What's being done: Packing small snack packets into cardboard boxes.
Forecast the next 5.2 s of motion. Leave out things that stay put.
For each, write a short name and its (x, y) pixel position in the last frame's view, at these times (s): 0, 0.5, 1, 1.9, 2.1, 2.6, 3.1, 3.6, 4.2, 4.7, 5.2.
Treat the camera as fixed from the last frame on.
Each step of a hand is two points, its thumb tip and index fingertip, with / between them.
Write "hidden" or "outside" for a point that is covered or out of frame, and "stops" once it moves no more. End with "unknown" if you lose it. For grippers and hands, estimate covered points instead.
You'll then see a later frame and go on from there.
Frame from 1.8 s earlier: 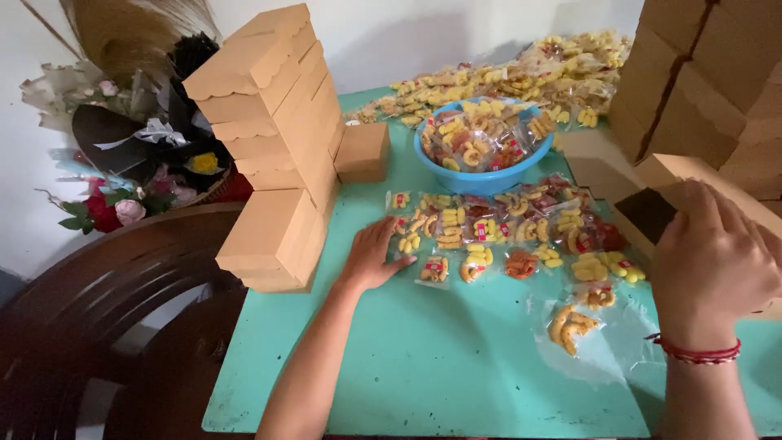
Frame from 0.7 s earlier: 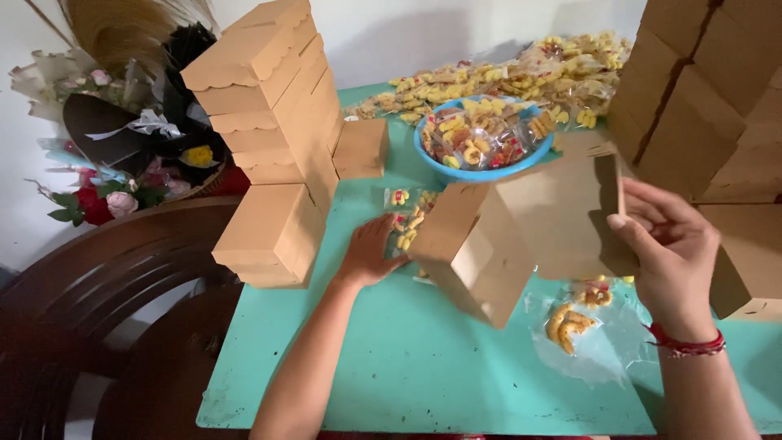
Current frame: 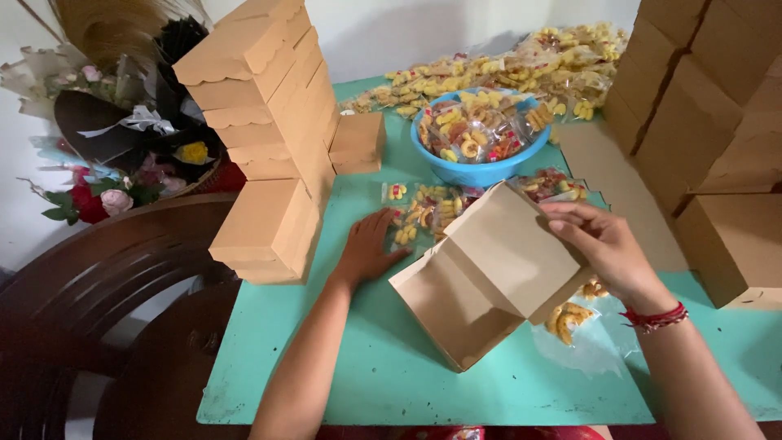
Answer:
brown cardboard box with hinged lid: (486, 279) (470, 291) (453, 308) (458, 301) (464, 298) (462, 299) (451, 304) (449, 307) (444, 336) (444, 332) (449, 320)
right hand: (553, 220)/(538, 213) (564, 206)/(530, 230) (530, 226)/(509, 242) (531, 227)/(522, 230) (539, 217)/(525, 224) (526, 227)/(520, 228) (509, 259)/(500, 231) (511, 258)/(503, 233) (501, 280)/(485, 266) (501, 277)/(492, 262) (511, 254)/(504, 253)

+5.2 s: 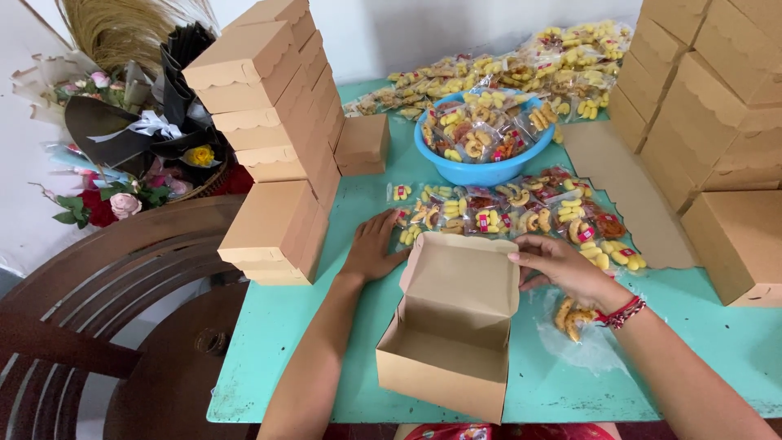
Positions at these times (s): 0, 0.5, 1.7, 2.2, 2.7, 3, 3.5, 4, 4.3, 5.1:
brown cardboard box with hinged lid: (452, 320) (470, 312) (469, 315) (469, 317) (468, 317) stops
right hand: (513, 254)/(507, 253) (519, 240)/(510, 235) (519, 248)/(506, 239) (515, 249)/(506, 239) (513, 249)/(506, 239) (514, 250)/(505, 242) (510, 251)/(500, 248) stops

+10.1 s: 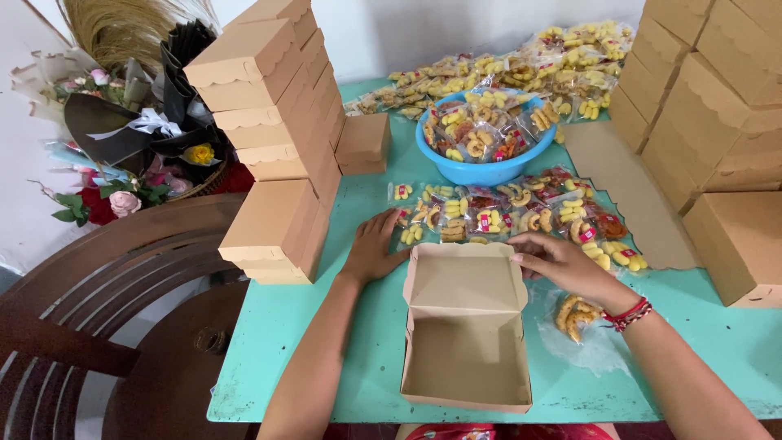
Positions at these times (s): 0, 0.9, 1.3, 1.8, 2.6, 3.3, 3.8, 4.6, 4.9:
right hand: (514, 255)/(509, 243) (554, 304)/(525, 272) (528, 285)/(526, 247) (529, 278)/(520, 250) (526, 279)/(522, 251) (527, 276)/(522, 252) (527, 281)/(519, 250) (530, 271)/(521, 231) (532, 269)/(528, 233)

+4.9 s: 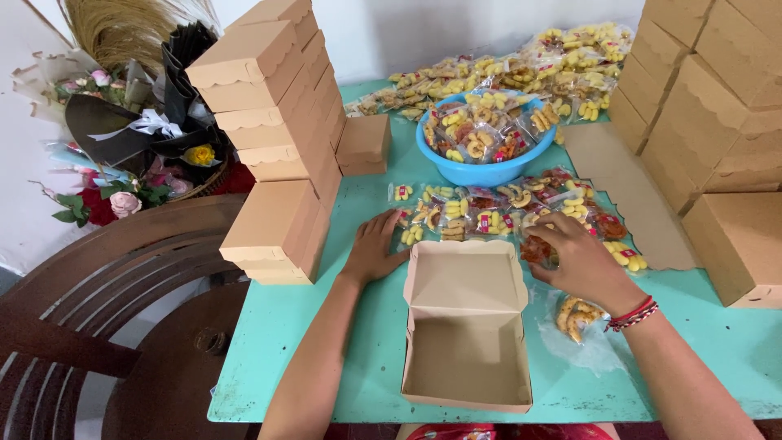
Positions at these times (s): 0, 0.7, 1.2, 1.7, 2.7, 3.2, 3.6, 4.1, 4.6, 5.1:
clear packet of red-orange snack: (536, 249) (543, 236) (542, 239) (540, 243) (541, 230) (537, 229) (535, 225) (540, 220) (542, 211) (499, 252)
right hand: (532, 270)/(528, 234) (536, 249)/(528, 220) (536, 250)/(530, 225) (532, 245)/(527, 235) (559, 223)/(545, 208) (550, 226)/(546, 222) (555, 223)/(547, 222) (547, 228)/(556, 219) (559, 217)/(561, 210) (523, 247)/(515, 246)

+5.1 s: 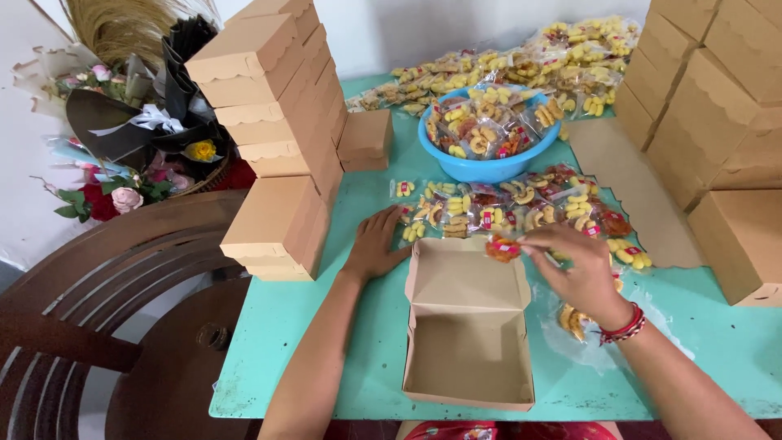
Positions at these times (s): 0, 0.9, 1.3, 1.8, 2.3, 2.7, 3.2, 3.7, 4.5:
brown cardboard box with hinged lid: (468, 318) (468, 318) (468, 318) (468, 318) (468, 318) (468, 318) (468, 312) (466, 305) (469, 274)
clear packet of red-orange snack: (502, 248) (470, 319) (458, 346) (452, 354) (447, 371) (447, 383) (435, 373) (428, 345) (437, 302)
right hand: (526, 243)/(518, 243) (476, 323)/(477, 320) (473, 351)/(459, 341) (476, 348)/(464, 346) (463, 388)/(445, 351) (459, 381)/(439, 357) (440, 382)/(437, 366) (440, 356)/(433, 341) (453, 307)/(444, 300)

